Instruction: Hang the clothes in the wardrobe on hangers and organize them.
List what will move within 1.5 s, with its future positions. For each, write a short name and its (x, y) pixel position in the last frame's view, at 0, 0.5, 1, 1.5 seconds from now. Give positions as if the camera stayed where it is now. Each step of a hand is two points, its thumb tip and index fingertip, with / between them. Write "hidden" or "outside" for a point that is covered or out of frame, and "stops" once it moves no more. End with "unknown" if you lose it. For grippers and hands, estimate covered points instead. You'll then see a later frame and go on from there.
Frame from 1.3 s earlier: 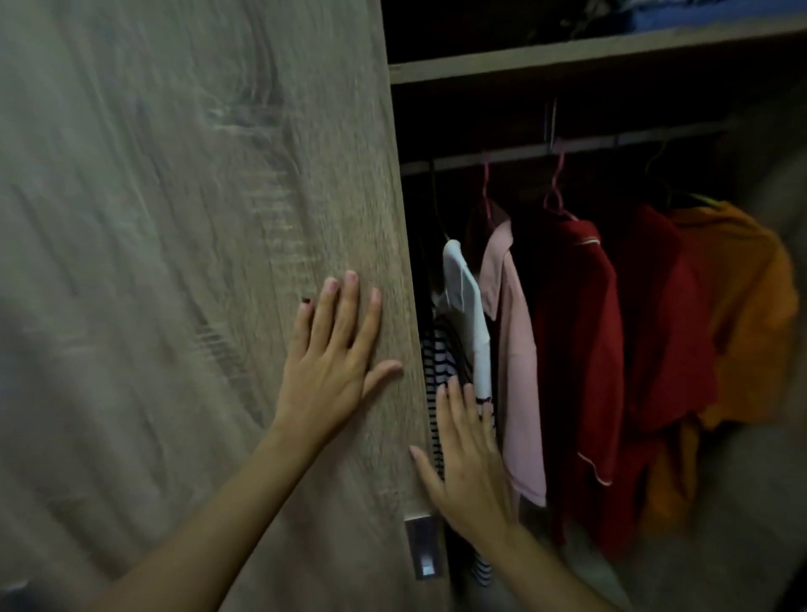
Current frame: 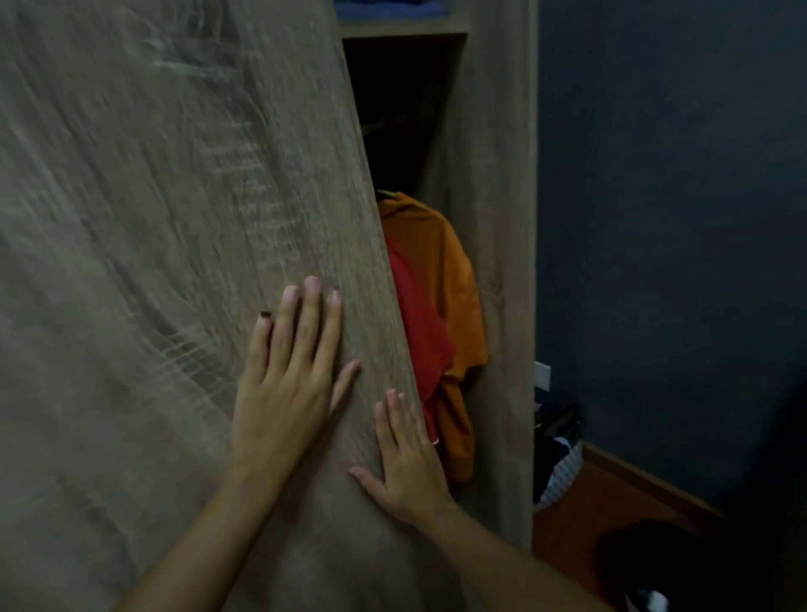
wooden sliding wardrobe door: (195, 309) (340, 266) (396, 246) (395, 251)
left hand: (352, 354)/(328, 292) (457, 291)/(446, 235) (498, 265)/(490, 213) (496, 268)/(490, 218)
right hand: (351, 460)/(381, 391) (439, 389)/(465, 334) (476, 356)/(500, 308) (474, 360)/(497, 312)

